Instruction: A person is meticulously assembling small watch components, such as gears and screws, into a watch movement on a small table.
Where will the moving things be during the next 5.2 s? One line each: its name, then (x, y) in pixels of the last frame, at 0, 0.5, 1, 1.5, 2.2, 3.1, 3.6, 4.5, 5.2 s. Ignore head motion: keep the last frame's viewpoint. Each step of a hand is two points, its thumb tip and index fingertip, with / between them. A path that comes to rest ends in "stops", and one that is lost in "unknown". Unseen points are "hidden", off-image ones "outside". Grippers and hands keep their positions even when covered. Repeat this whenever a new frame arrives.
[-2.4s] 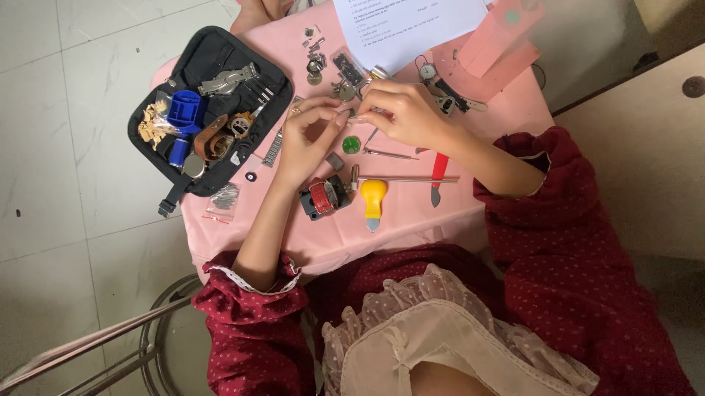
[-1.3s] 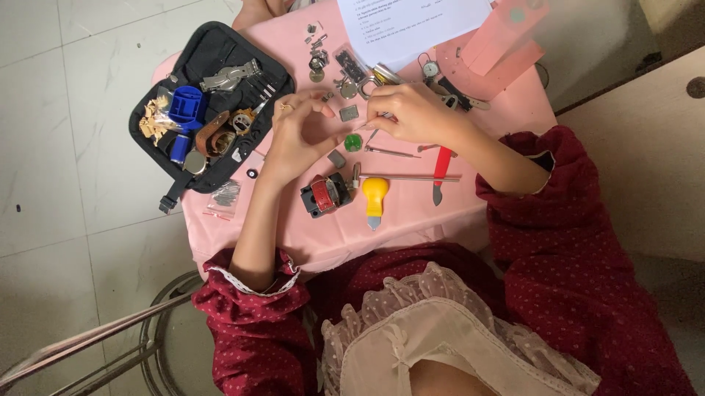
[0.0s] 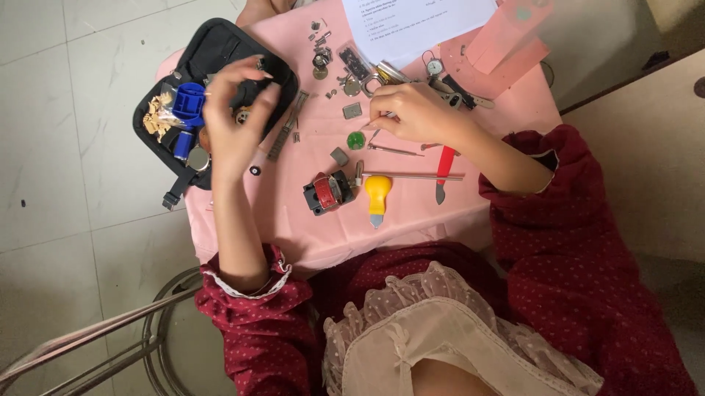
thin metal tweezers: (376, 121) (353, 114) (329, 123) (325, 125) (336, 121) (344, 109) (359, 111) (369, 119) (367, 119)
left hand: (273, 95)/(260, 78) (296, 137)/(295, 128) (302, 139)/(302, 132) (303, 139)/(304, 130) (306, 134)/(308, 126) (320, 125)/(325, 117) (336, 136)/(339, 123) (342, 125)/(338, 122) (340, 125)/(337, 123)
right hand: (376, 121)/(380, 121) (354, 114)/(360, 116) (330, 124)/(340, 127) (330, 124)/(336, 122) (340, 117)/(344, 115) (346, 109)/(349, 107) (357, 116)/(365, 114) (358, 124)/(361, 121) (358, 124)/(360, 121)

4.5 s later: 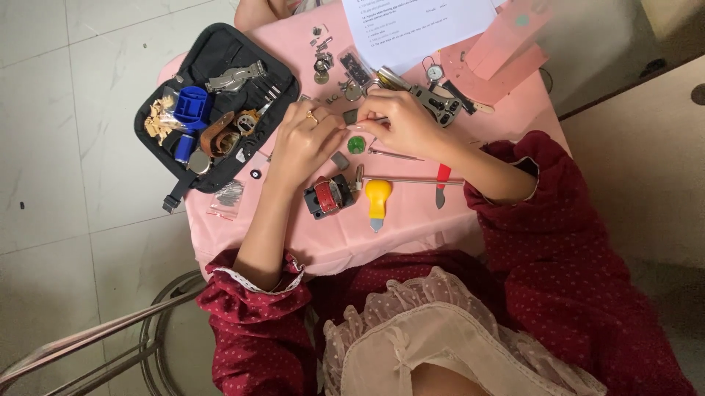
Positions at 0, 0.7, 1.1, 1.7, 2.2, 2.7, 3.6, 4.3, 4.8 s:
left hand: (346, 126)/(342, 124) (344, 126)/(341, 124) (345, 125)/(343, 124) (345, 126)/(342, 125) (347, 146)/(347, 111) (348, 153)/(350, 116) stops
right hand: (361, 126)/(365, 122) (361, 126)/(363, 122) (362, 125)/(364, 121) (364, 124)/(365, 122) (374, 129)/(385, 127) stops

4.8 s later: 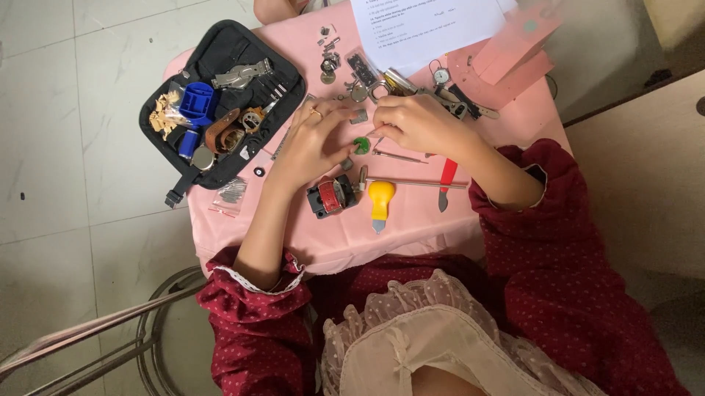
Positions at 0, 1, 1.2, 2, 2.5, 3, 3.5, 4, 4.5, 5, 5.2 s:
thin metal tweezers: (380, 129) (379, 129) (380, 129) (379, 125) (379, 122) (379, 122) (380, 120) (375, 107) (377, 126) hidden hidden
left hand: (353, 154)/(357, 118) (353, 154)/(357, 118) (354, 155)/(357, 119) (357, 158)/(358, 133) (356, 152)/(351, 129) (354, 150)/(350, 128) (340, 147)/(345, 125) (340, 155)/(344, 125) (353, 152)/(349, 127) stops
right hand: (379, 130)/(394, 129) (380, 132)/(390, 130) (380, 132)/(391, 130) (380, 125)/(388, 124) (382, 125)/(389, 124) (382, 124)/(389, 123) (381, 126)/(388, 124) (375, 111)/(382, 109) (374, 135)/(377, 123) (358, 134)/(362, 119) (354, 140)/(359, 127)

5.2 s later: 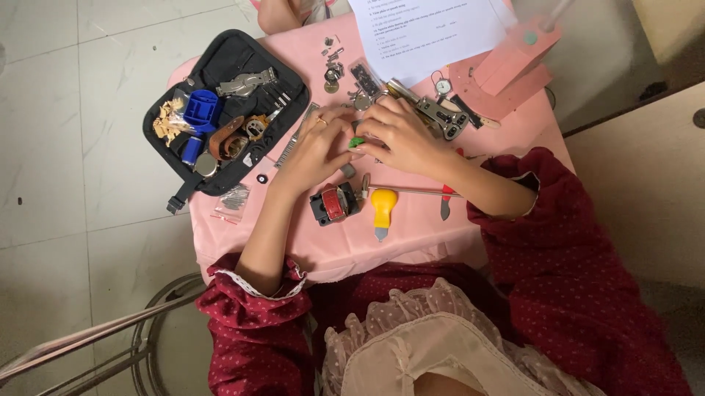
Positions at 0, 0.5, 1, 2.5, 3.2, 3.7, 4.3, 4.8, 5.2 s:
round green watch movement: (357, 143) (358, 141) (359, 129) (372, 109) (366, 117) (364, 123) (361, 124) (361, 137) (363, 156)
left hand: (356, 159)/(349, 138) (363, 158)/(354, 147) (360, 141)/(358, 144) (352, 144)/(361, 107) (352, 130)/(357, 110) (359, 133)/(358, 115) (361, 134)/(360, 119) (355, 148)/(356, 134) (350, 164)/(350, 146)
right hand: (357, 147)/(362, 135) (360, 143)/(364, 139) (357, 149)/(354, 122) (373, 122)/(364, 97) (363, 129)/(356, 107) (361, 134)/(356, 111) (363, 135)/(361, 113) (364, 132)/(372, 137) (368, 152)/(381, 152)

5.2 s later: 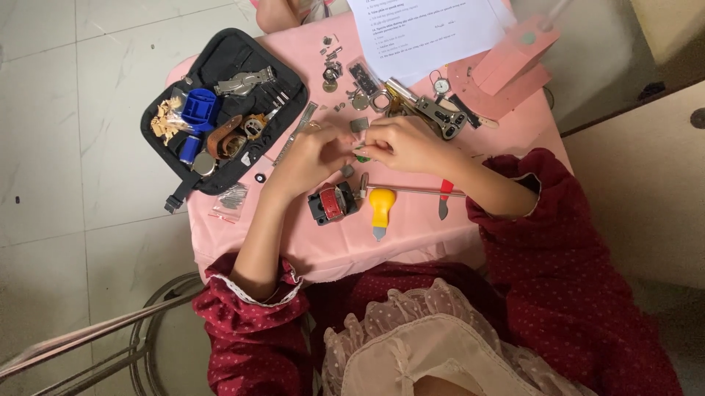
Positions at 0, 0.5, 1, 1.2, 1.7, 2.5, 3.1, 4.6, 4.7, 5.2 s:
thin metal tweezers: hidden hidden hidden hidden hidden (381, 135) (380, 111) (375, 116) (375, 116) (371, 121)
left hand: (349, 164)/(348, 146) (353, 161)/(350, 154) (353, 165)/(350, 151) (350, 164)/(349, 153) (353, 164)/(352, 148) (356, 171)/(358, 153) (355, 168)/(357, 150) (356, 165)/(361, 155) (354, 164)/(361, 155) (347, 135)/(344, 125)
right hand: (367, 151)/(379, 151) (363, 153)/(370, 152) (362, 149)/(377, 151) (362, 152)/(379, 149) (364, 147)/(377, 146) (388, 141)/(389, 135) (381, 112)/(365, 101) (367, 124)/(368, 111) (367, 122)/(369, 111) (365, 124)/(373, 121)

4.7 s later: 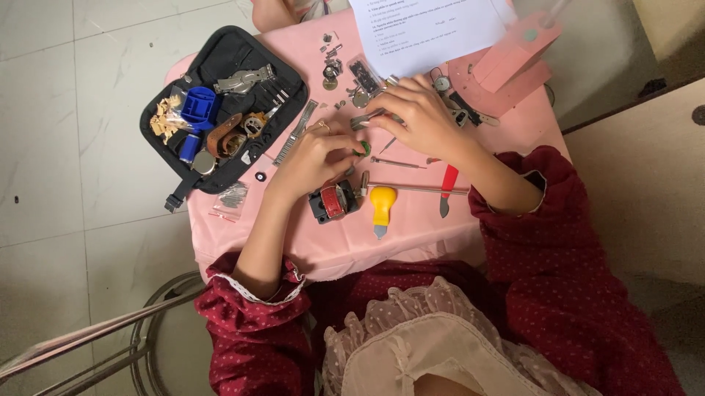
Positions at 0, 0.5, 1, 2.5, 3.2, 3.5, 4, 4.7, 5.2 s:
left hand: (353, 162)/(361, 154) (346, 133)/(344, 123) (349, 129)/(342, 120) (337, 120)/(334, 109) stops

